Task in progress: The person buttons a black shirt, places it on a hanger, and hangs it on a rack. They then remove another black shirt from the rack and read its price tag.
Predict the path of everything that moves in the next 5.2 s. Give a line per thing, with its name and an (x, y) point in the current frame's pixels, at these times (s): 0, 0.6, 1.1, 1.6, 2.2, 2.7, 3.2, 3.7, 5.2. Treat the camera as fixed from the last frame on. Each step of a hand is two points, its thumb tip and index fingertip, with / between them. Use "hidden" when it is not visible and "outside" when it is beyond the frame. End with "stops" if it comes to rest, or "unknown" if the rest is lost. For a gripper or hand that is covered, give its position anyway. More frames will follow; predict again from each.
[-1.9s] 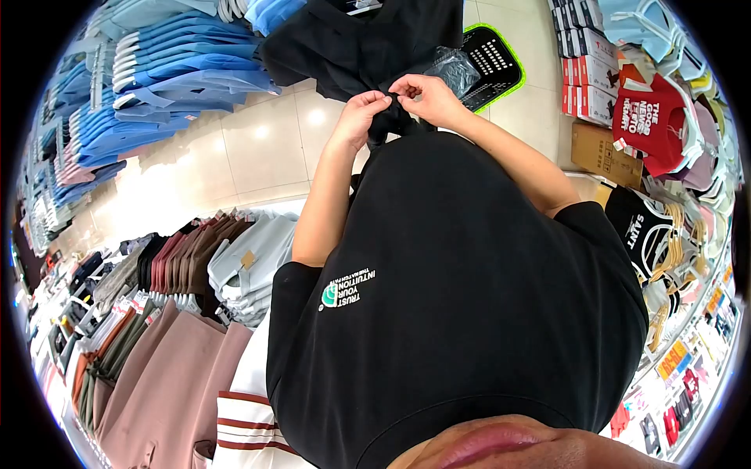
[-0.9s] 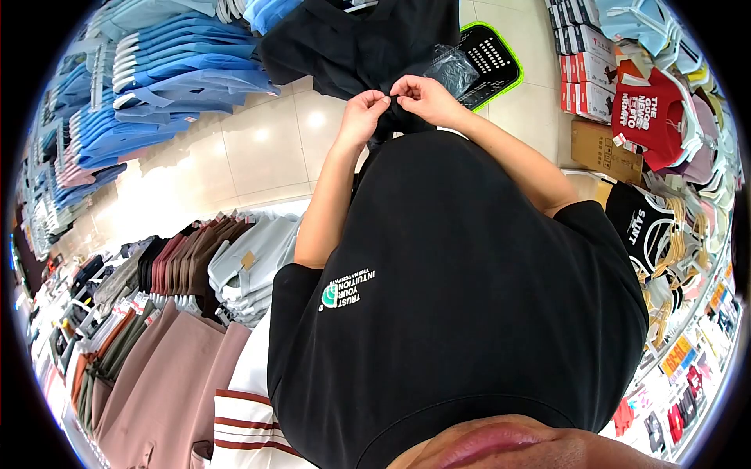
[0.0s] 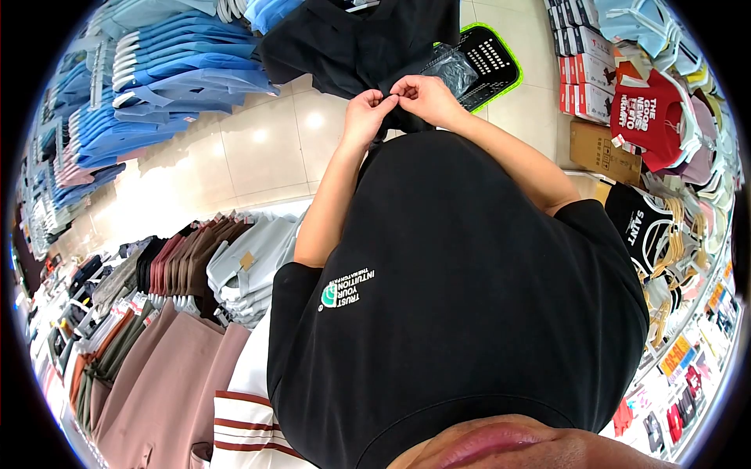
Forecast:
right hand: (398, 99)/(395, 93) (399, 96)/(396, 90) (396, 98)/(396, 94) (400, 98)/(399, 95) (398, 96)/(394, 95) (399, 101)/(380, 88) (402, 107)/(387, 78) (396, 103)/(391, 92) (399, 101)/(398, 95)

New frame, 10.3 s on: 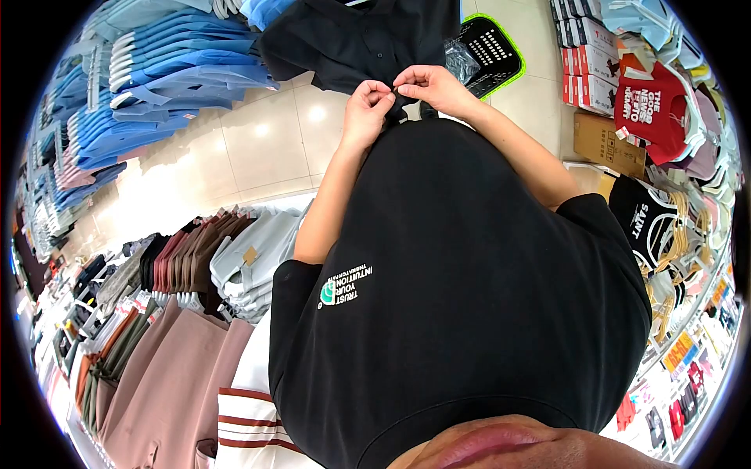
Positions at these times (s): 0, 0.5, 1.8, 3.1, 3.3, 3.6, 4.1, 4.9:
left hand: (393, 95)/(388, 91) (396, 98)/(391, 89) (388, 85)/(385, 81) (390, 73)/(387, 73) (392, 73)/(388, 72) (390, 75)/(387, 74) (395, 70)/(392, 70) (410, 71)/(408, 71)
right hand: (400, 89)/(396, 87) (402, 94)/(396, 85) (393, 96)/(399, 78) (404, 77)/(397, 68) (407, 73)/(400, 70) (412, 68)/(407, 66) (417, 62)/(414, 53) (417, 71)/(415, 63)

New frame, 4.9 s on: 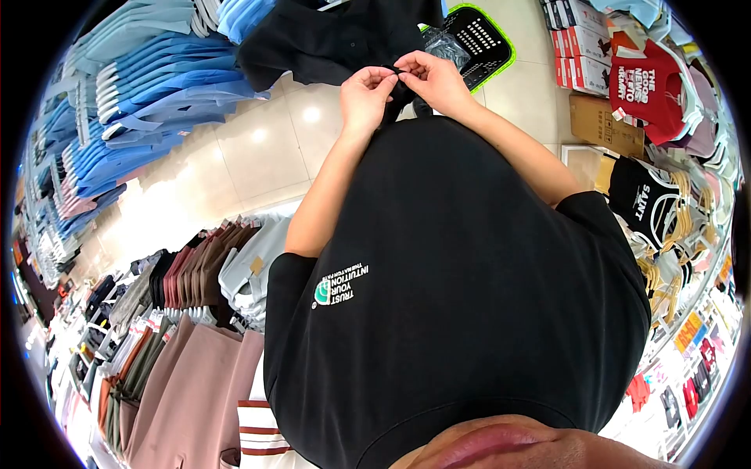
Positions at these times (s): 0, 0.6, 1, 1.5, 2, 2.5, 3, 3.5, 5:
left hand: (395, 76)/(393, 75) (397, 79)/(389, 77) (395, 80)/(386, 78) (392, 79)/(386, 75) (391, 75)/(384, 64) (398, 59)/(389, 57) (401, 55)/(389, 49) (401, 51)/(389, 46) (390, 60)/(392, 52)
right hand: (402, 75)/(399, 66) (404, 77)/(401, 68) (404, 78)/(399, 70) (401, 83)/(396, 72) (401, 81)/(397, 70) (407, 80)/(408, 74) (415, 66)/(418, 62) (414, 58)/(419, 53) (401, 69)/(398, 51)

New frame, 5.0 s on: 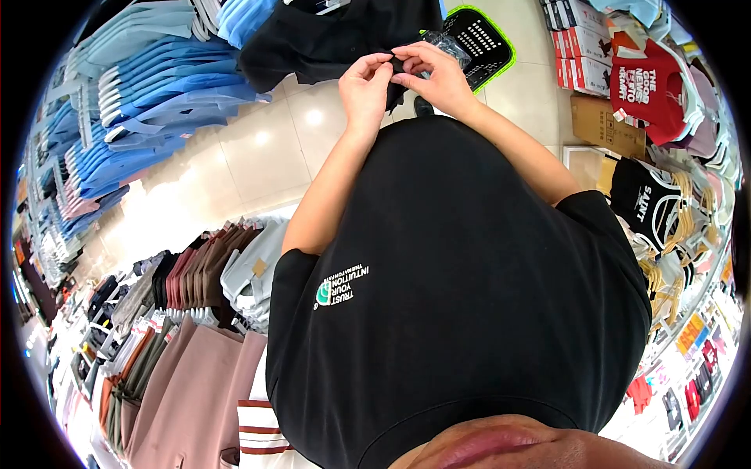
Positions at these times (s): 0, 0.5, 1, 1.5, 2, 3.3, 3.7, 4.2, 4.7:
black button-up shirt: (350, 39) (350, 45) (355, 51) (356, 54) stops
left hand: (388, 63)/(389, 56) (384, 86)/(379, 74) (382, 101)/(375, 94) (380, 106)/(376, 93) (383, 95)/(380, 89) (385, 95)/(379, 89) (386, 98)/(380, 91) (390, 103)/(384, 93) (384, 103)/(384, 91)
right hand: (398, 73)/(395, 55) (392, 85)/(382, 68) (392, 107)/(379, 89) (394, 102)/(392, 93) (397, 103)/(394, 98) (395, 90)/(389, 79) (395, 92)/(389, 81) (396, 98)/(389, 86) (394, 99)/(386, 86)

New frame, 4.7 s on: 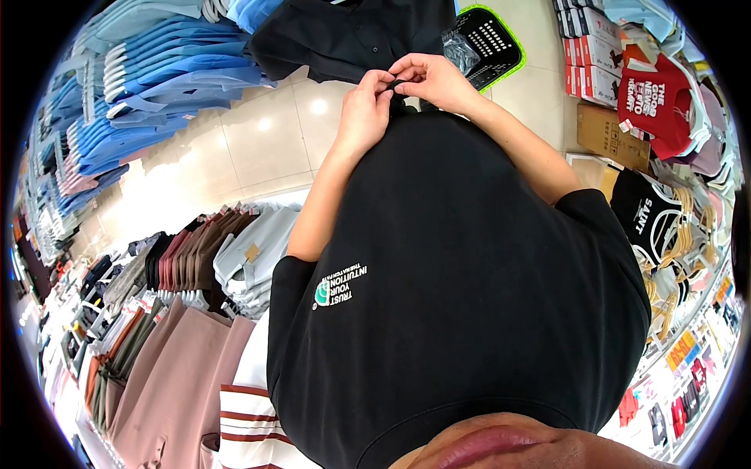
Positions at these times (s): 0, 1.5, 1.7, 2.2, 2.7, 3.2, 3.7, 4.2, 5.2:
left hand: (388, 91)/(388, 80) (396, 98)/(394, 90) (397, 99)/(393, 92) (396, 92)/(392, 87) (392, 94)/(389, 88) (392, 99)/(389, 93) stops
right hand: (398, 89)/(391, 76) (403, 93)/(395, 77) (403, 94)/(395, 79) (403, 93)/(396, 78) (402, 95)/(396, 80) (401, 97)/(394, 84) stops

